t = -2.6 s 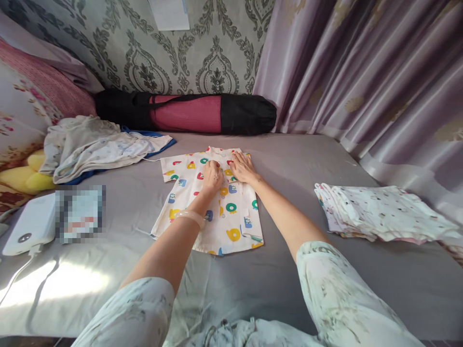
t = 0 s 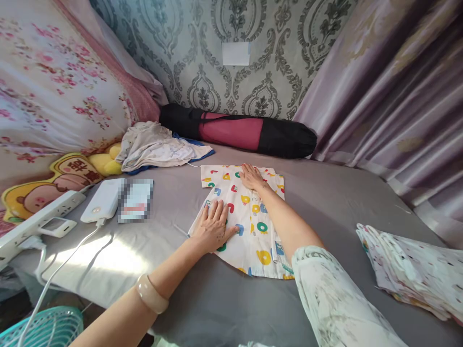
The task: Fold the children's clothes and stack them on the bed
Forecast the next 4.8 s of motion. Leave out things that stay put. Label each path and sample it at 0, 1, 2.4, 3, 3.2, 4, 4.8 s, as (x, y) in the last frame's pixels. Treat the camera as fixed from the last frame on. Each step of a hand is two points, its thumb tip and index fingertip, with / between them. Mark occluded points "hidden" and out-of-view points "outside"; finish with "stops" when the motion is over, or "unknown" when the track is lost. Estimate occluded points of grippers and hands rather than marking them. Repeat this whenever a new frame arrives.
white children's shirt with colorful letters: (243, 214) (242, 209) (255, 217) stops
left hand: (238, 228)/(232, 206) (201, 216)/(199, 217) (231, 212)/(230, 218) (242, 224)/(236, 206) (243, 226)/(237, 208) (242, 231)/(240, 212) unknown
right hand: (240, 172)/(243, 166) (203, 181)/(204, 175) (262, 185)/(266, 178) (234, 175)/(237, 168) (235, 175)/(237, 167) (241, 178)/(241, 171) (257, 176)/(267, 171)

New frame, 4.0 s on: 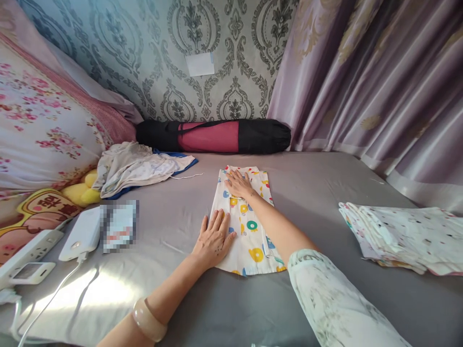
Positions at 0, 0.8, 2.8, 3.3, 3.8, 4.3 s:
right hand: (226, 182)/(226, 175) (241, 177)/(250, 170) (210, 214)/(215, 199) (203, 234)/(208, 215) (249, 235)/(247, 216) (245, 251)/(246, 228)

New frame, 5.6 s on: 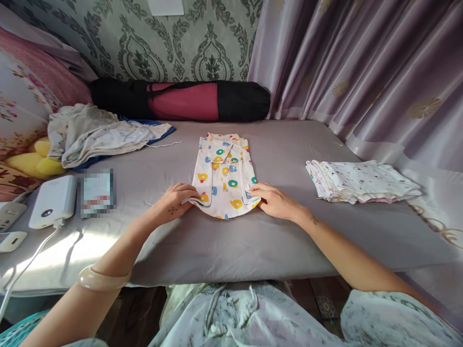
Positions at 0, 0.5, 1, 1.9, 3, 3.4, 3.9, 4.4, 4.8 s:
white children's shirt with colorful letters: (225, 173) (224, 166) (224, 166) (224, 165) (224, 165) (224, 165) (224, 162) (225, 162) (226, 167)
left hand: (193, 200)/(202, 198) (197, 183)/(194, 190) (197, 184)/(191, 189) (221, 193)/(222, 178) (217, 193)/(215, 176) (220, 191)/(221, 191) (206, 188)/(213, 184) (194, 183)/(201, 179) (194, 190)/(201, 187)
right hand: (262, 200)/(246, 198) (255, 184)/(258, 191) (259, 184)/(258, 188) (225, 194)/(219, 180) (236, 189)/(232, 177) (221, 196)/(217, 181) (252, 182)/(239, 177) (261, 181)/(247, 177) (265, 188)/(249, 183)

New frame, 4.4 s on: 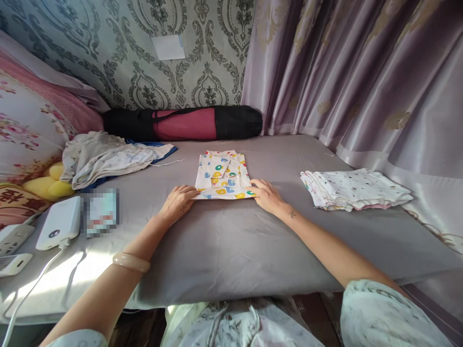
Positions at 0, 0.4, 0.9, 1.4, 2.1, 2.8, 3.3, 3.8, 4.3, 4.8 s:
white children's shirt with colorful letters: (223, 176) (224, 181) (224, 195) (223, 183) (223, 178) stops
left hand: (194, 198)/(200, 194) (194, 204)/(201, 202) (192, 222)/(198, 221) (197, 182)/(196, 183) (197, 172)/(199, 171) (197, 173)/(196, 173) (216, 174)/(216, 167) (218, 176)/(217, 169) (215, 173)/(205, 167) (216, 175)/(207, 168)
right hand: (258, 193)/(245, 190) (262, 199)/(247, 196) (266, 214)/(251, 215) (248, 179)/(251, 183) (244, 167)/(245, 170) (246, 170)/(247, 169) (223, 172)/(221, 164) (222, 176)/(219, 167) (228, 171)/(237, 164) (227, 173)/(232, 165)

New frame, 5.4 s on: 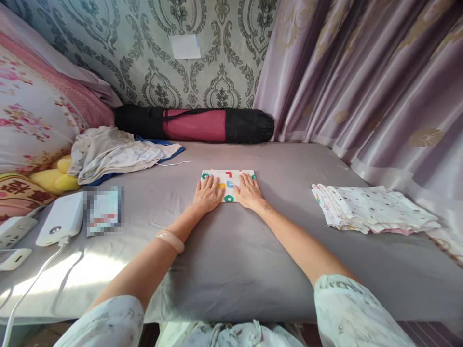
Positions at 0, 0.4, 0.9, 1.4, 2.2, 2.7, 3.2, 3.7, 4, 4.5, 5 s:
left hand: (223, 189)/(218, 179) (219, 190)/(218, 179) (225, 186)/(220, 177) (227, 179)/(225, 172) (212, 183)/(211, 175) (207, 183)/(208, 175) (198, 180)/(201, 171) (197, 175)/(200, 171) (205, 179)/(208, 172) (209, 181)/(211, 174) (216, 187)/(215, 177)
right hand: (235, 186)/(240, 176) (242, 186)/(243, 176) (232, 184)/(235, 175) (235, 177)/(240, 170) (221, 179)/(225, 170) (219, 179)/(223, 171) (209, 180)/(213, 171) (201, 180)/(203, 172) (205, 186)/(207, 174) (210, 186)/(211, 174) (220, 183)/(223, 174)

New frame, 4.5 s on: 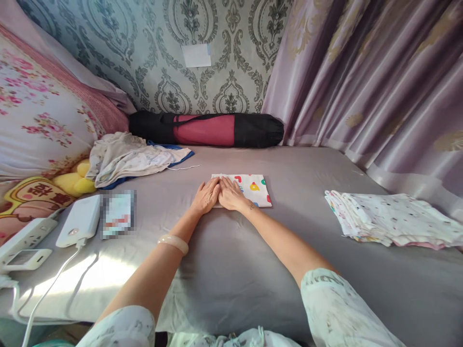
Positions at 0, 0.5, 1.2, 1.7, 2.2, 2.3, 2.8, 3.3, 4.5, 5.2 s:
white children's shirt with colorful letters: (240, 191) (240, 191) (240, 191) (240, 191) (240, 191) (240, 191) (238, 191) (239, 192) (239, 180) (240, 186)
left hand: (218, 186)/(220, 178) (225, 191)/(224, 181) (226, 193)/(225, 182) (226, 192)/(223, 182) (232, 204)/(223, 183) (232, 204)/(223, 183) (221, 177)/(221, 181) (221, 181)/(222, 178) (220, 163)/(221, 163) (210, 193)/(225, 191)
right hand: (219, 191)/(220, 179) (229, 188)/(231, 178) (241, 183)/(246, 176) (250, 183)/(256, 176) (234, 199)/(240, 184) (235, 198)/(240, 184) (249, 178)/(245, 180) (249, 181)/(249, 175) (258, 168)/(254, 166) (261, 192)/(253, 193)

